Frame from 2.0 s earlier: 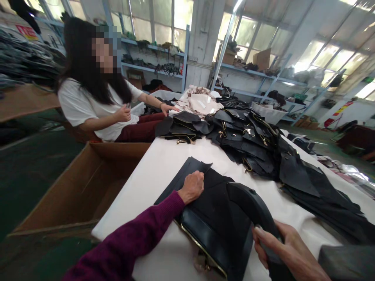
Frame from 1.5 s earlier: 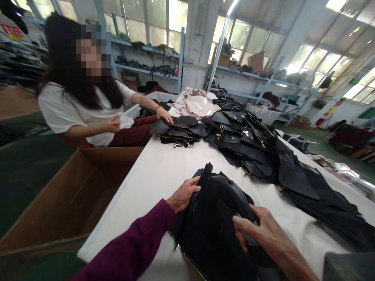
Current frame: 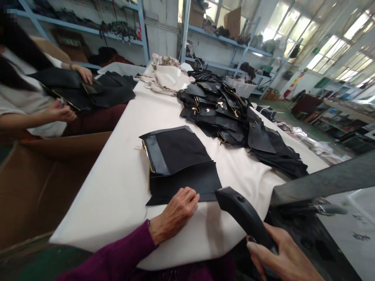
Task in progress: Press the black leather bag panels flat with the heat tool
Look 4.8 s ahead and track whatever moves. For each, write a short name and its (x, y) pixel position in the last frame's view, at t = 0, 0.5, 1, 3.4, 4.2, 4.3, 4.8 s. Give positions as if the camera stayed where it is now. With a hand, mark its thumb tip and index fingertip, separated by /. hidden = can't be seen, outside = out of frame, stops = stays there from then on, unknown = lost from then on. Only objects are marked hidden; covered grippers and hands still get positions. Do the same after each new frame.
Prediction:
black curved handheld heat tool: (246, 219) (230, 198) (237, 188) hidden hidden (190, 179) (198, 167)
black leather bag panel with gold zipper: (179, 165) (178, 166) (177, 168) (162, 170) (181, 182) (182, 182) (188, 186)
left hand: (196, 203)/(199, 200) (194, 207)/(197, 204) (189, 194)/(195, 191) (118, 181)/(124, 179) (159, 160)/(161, 147) (159, 163)/(162, 148) (166, 172)/(169, 163)
right hand: (247, 240)/(255, 253) (228, 214)/(239, 229) (233, 203)/(244, 219) unknown

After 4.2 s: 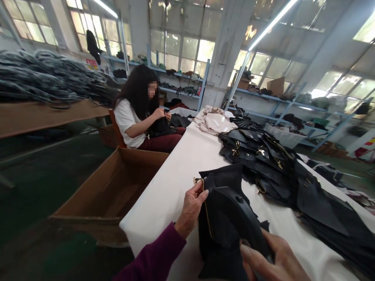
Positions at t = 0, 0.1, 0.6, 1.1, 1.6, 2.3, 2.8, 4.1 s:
black curved handheld heat tool: hidden (240, 218) (248, 209) (248, 219) (235, 210) hidden hidden (253, 259)
black leather bag panel with gold zipper: (223, 219) (224, 219) (227, 226) (225, 220) (241, 231) (261, 165) (229, 203) (220, 198)
left hand: (210, 191)/(212, 180) (212, 194)/(213, 181) (212, 203)/(214, 196) (201, 183)/(200, 188) (207, 197)/(210, 200) (245, 176)/(246, 174) (203, 246)/(212, 242) (202, 247)/(212, 243)

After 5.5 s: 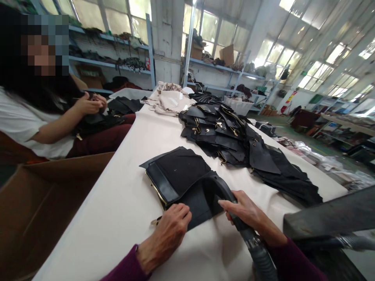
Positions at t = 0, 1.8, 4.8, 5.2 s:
black curved handheld heat tool: (227, 199) (229, 208) hidden (172, 220)
black leather bag panel with gold zipper: (182, 187) (194, 198) (149, 125) (149, 125)
black leather bag panel with gold zipper: hidden hidden (194, 192) (187, 198)
left hand: (188, 219)/(189, 223) (154, 190)/(153, 189) (155, 179)/(153, 179) (154, 181)/(149, 186)
right hand: (219, 201)/(224, 209) (222, 221)/(234, 237) unknown

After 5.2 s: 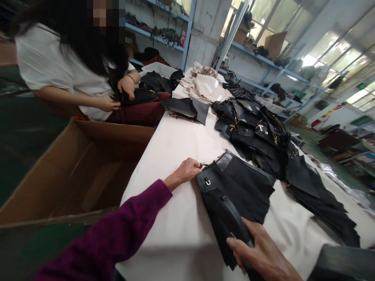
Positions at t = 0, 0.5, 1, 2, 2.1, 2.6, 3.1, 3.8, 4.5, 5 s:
black curved handheld heat tool: (231, 220) (233, 222) (247, 203) (245, 234) (241, 236) (253, 255) (262, 262) (290, 201) (297, 211) (294, 223)
black leather bag panel with gold zipper: (236, 199) (231, 198) (237, 209) (247, 206) (248, 205) (254, 204) (253, 209) (246, 208) (247, 225) (249, 230)
left hand: (200, 171)/(195, 174) (199, 168)/(198, 172) (208, 178)/(206, 181) (214, 184)/(209, 186) (215, 187)/(210, 189) (218, 196)/(215, 196) (215, 190)/(211, 193) (251, 179)/(253, 176) (246, 196)/(246, 189) (243, 196)/(244, 190)
right hand: (230, 236)/(238, 246) (231, 245)/(234, 243) (240, 209)/(248, 225) (244, 255)/(247, 260) (242, 257)/(241, 257) outside/(250, 259) outside/(265, 266) (287, 210)/(289, 222) (293, 214)/(295, 228) (290, 231)/(292, 239)

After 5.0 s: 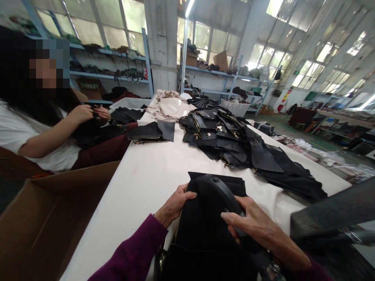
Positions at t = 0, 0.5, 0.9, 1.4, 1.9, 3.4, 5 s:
black curved handheld heat tool: (227, 203) (280, 228) (256, 228) (273, 211) (290, 235) (243, 271) hidden
black leather bag panel with gold zipper: (208, 226) (190, 191) (189, 192) (191, 183) (187, 179) (186, 192) (179, 177)
left hand: (198, 196)/(201, 190) (166, 173)/(163, 171) (164, 176)/(161, 173) (163, 161)/(161, 164) (198, 201)/(208, 194) (200, 229)/(198, 224) (199, 179)/(201, 180)
right hand: (223, 212)/(228, 218) (279, 246)/(297, 269) (251, 236)/(258, 246) (271, 223)/(278, 241) (294, 260)/outside outside unknown

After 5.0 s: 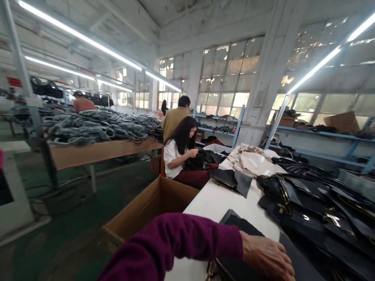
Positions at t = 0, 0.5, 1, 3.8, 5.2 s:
black leather bag panel with gold zipper: (252, 250) (246, 261) outside outside hidden
left hand: (284, 280)/outside (259, 229)/(248, 227) (248, 271)/outside outside unknown

